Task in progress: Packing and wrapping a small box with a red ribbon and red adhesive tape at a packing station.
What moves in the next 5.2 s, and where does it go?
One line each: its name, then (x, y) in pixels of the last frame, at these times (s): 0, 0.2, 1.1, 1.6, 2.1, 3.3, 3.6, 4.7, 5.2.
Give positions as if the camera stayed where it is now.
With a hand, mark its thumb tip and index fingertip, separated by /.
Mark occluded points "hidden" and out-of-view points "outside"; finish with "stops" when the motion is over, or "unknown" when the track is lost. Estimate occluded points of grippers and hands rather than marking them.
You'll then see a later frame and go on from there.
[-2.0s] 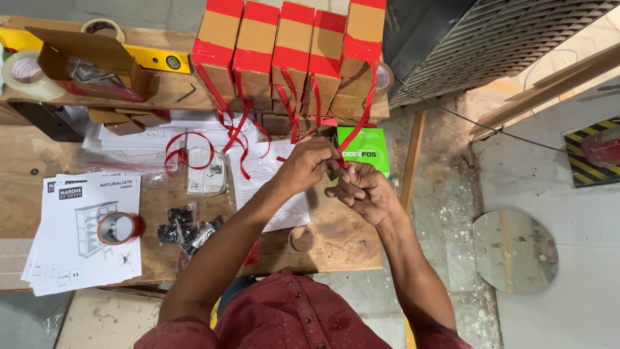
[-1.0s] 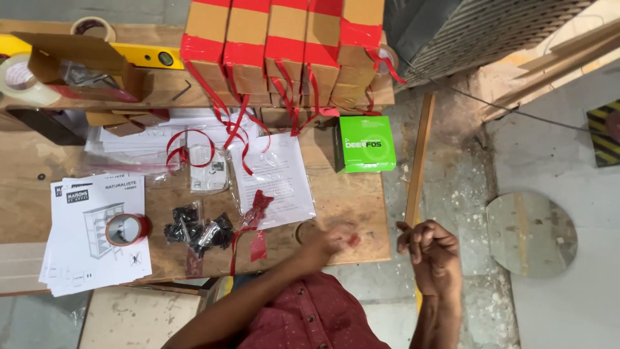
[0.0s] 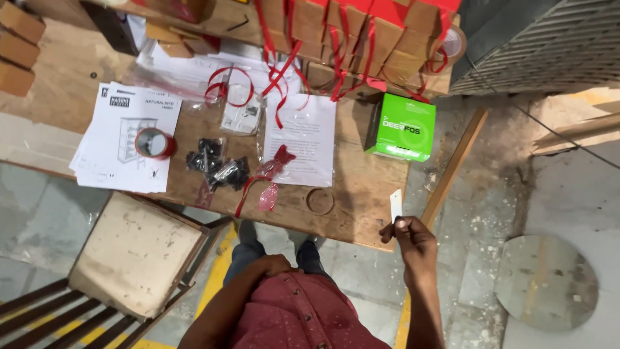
small metal cutter blade: (396, 206) (364, 223) (247, 258) (257, 250) (264, 230) (295, 208) (264, 190) (209, 203) (253, 257)
red ribbon: (265, 39) (265, 39) (265, 39) (265, 39) (265, 39) (239, 51) (198, 79) (169, 104) (237, 70)
left hand: (307, 269)/(297, 277) (293, 278)/(284, 282) (258, 291)/(258, 286) (258, 296)/(257, 287) (253, 283)/(252, 271) (215, 135)/(216, 137) (168, 176)/(174, 173) (148, 227)/(157, 224) (257, 116)/(251, 96)
right hand: (398, 222)/(390, 228) (370, 237)/(363, 245) (257, 273)/(254, 279) (265, 266)/(264, 270) (270, 240)/(270, 238) (298, 223)/(299, 224) (266, 205)/(269, 201) (207, 216)/(206, 217) (253, 272)/(252, 274)

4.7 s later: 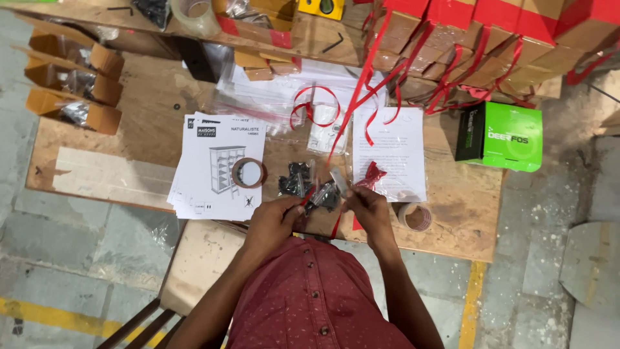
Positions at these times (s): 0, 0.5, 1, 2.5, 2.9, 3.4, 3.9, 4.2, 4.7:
small metal cutter blade: (340, 181) (374, 227) (378, 231) (275, 193) (266, 209) (259, 197) (253, 187) stops
open cardboard box with hardware bags: (74, 111) (74, 111) (74, 111) (74, 111) (74, 111) (74, 111) (52, 176) (80, 231) (87, 241)
red ribbon: (356, 97) (362, 48) (362, 48) hidden hidden hidden hidden hidden hidden
red ribbon: (395, 72) (395, 72) (362, 131) hidden hidden hidden hidden hidden hidden
left hand: (302, 207)/(305, 204) (356, 91)/(346, 70) (339, 230)/(338, 233) (161, 232)/(162, 229) (164, 242)/(165, 240) (116, 231)/(112, 222) (75, 174)/(68, 169) (122, 236)/(123, 232) (69, 262)/(44, 255)
right hand: (347, 194)/(341, 195) (376, 241)/(371, 242) (381, 246)/(376, 248) (287, 213)/(289, 211) (300, 227)/(300, 216) unknown

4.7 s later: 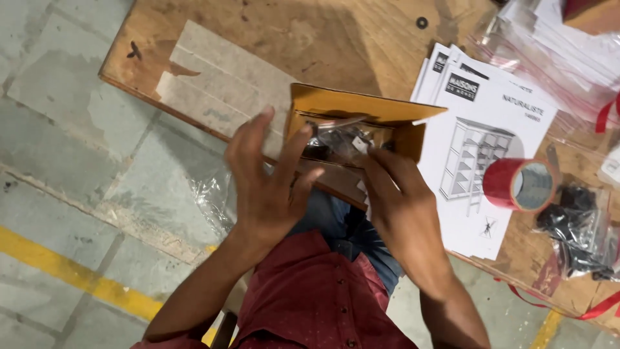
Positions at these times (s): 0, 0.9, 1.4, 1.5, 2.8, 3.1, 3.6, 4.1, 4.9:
open cardboard box with hardware bags: (355, 138) (352, 127) (346, 127) (350, 127) (357, 124) (357, 124) (355, 125) (355, 118) (363, 94)
left hand: (318, 162)/(310, 132) (327, 168)/(320, 146) (320, 160)/(305, 127) (315, 160)/(305, 116) (303, 155)/(295, 105) (305, 156)/(298, 107) (319, 161)/(282, 102) (322, 160)/(279, 104) (415, 226)/(434, 200)
right hand: (370, 185)/(366, 157) (347, 134)/(348, 130) (330, 152)/(326, 131) (338, 146)/(325, 115) (363, 131)/(354, 135) (357, 131)/(350, 133) (337, 149)/(303, 142) (379, 168)/(338, 146) (487, 211)/(531, 195)

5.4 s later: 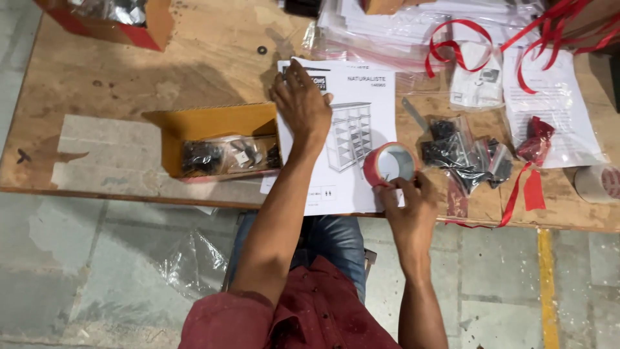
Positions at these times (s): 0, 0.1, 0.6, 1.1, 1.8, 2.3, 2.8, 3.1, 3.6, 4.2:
Naturaliste instruction manual: (347, 136) (347, 136) (347, 136) (349, 131) (402, 131) (387, 187) (368, 188) (319, 209) (321, 214) (336, 262)
red adhesive tape roll: (389, 166) (391, 164) (392, 163) (392, 163) (400, 180) stops
left hand: (330, 96)/(291, 61) (328, 94)/(292, 58) (319, 84)/(299, 62) (315, 88)/(317, 74) (305, 65)/(295, 41) (319, 198)/(326, 173) (285, 213)/(299, 193) (266, 212)/(302, 191) (243, 221)/(268, 167) (296, 272)/(322, 243)
right hand: (385, 189)/(397, 180) (381, 188)/(397, 179) (380, 187)/(396, 177) (380, 187)/(396, 178) (412, 179)/(470, 118) (436, 191)/(437, 169) (400, 221)/(409, 208) (340, 251)/(329, 233) (344, 257)/(332, 238) (370, 245)/(369, 229)

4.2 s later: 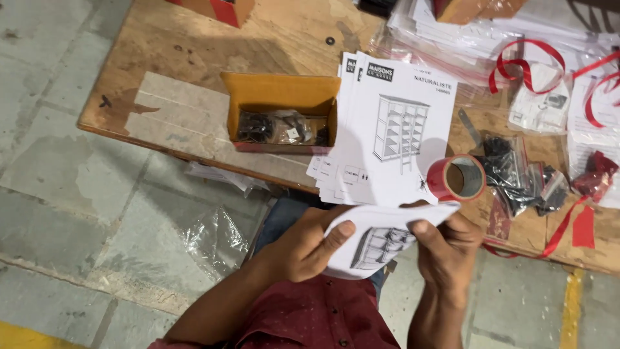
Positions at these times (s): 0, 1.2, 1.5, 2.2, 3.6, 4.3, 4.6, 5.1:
Naturaliste instruction manual: (380, 238) (365, 205) (328, 229) (357, 224) (385, 236) (386, 234) (373, 240) (315, 225)
left hand: (350, 229)/(376, 210) (377, 244)/(386, 243) (323, 228)/(329, 232) (364, 210)/(336, 175) (323, 228)/(360, 234) (350, 205)/(366, 191) (353, 227)/(365, 200) (273, 237)/(281, 230)
right hand: (419, 227)/(420, 212) (365, 251)/(376, 231) (363, 260)/(373, 244) (401, 224)/(400, 215) (418, 232)/(418, 224) (422, 229)/(422, 225) (386, 246)/(386, 220) (421, 241)/(410, 233)

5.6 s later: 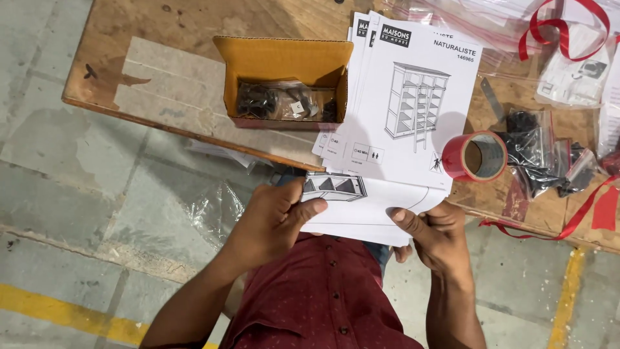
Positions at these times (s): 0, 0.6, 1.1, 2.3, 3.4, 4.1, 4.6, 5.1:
open cardboard box with hardware bags: (285, 89) (285, 89) (285, 89) (289, 99) (278, 110) (281, 115) stops
Naturaliste instruction manual: (368, 208) (367, 232) (345, 215) (296, 108) (262, 121) (268, 128) (279, 126) (285, 126)
left hand: (320, 208)/(303, 214) (317, 226)/(347, 209) (295, 206)/(293, 207) (282, 150)/(266, 126) (265, 149)/(260, 135) (264, 159)/(252, 141) (275, 154)/(239, 111) (278, 154)/(249, 117)
right hand: (399, 215)/(393, 209) (407, 220)/(402, 212) (367, 277)/(359, 231) (323, 100)/(329, 102) (275, 152)/(269, 114) (287, 153)/(272, 120) (281, 158)/(274, 120) (317, 143)/(311, 124)

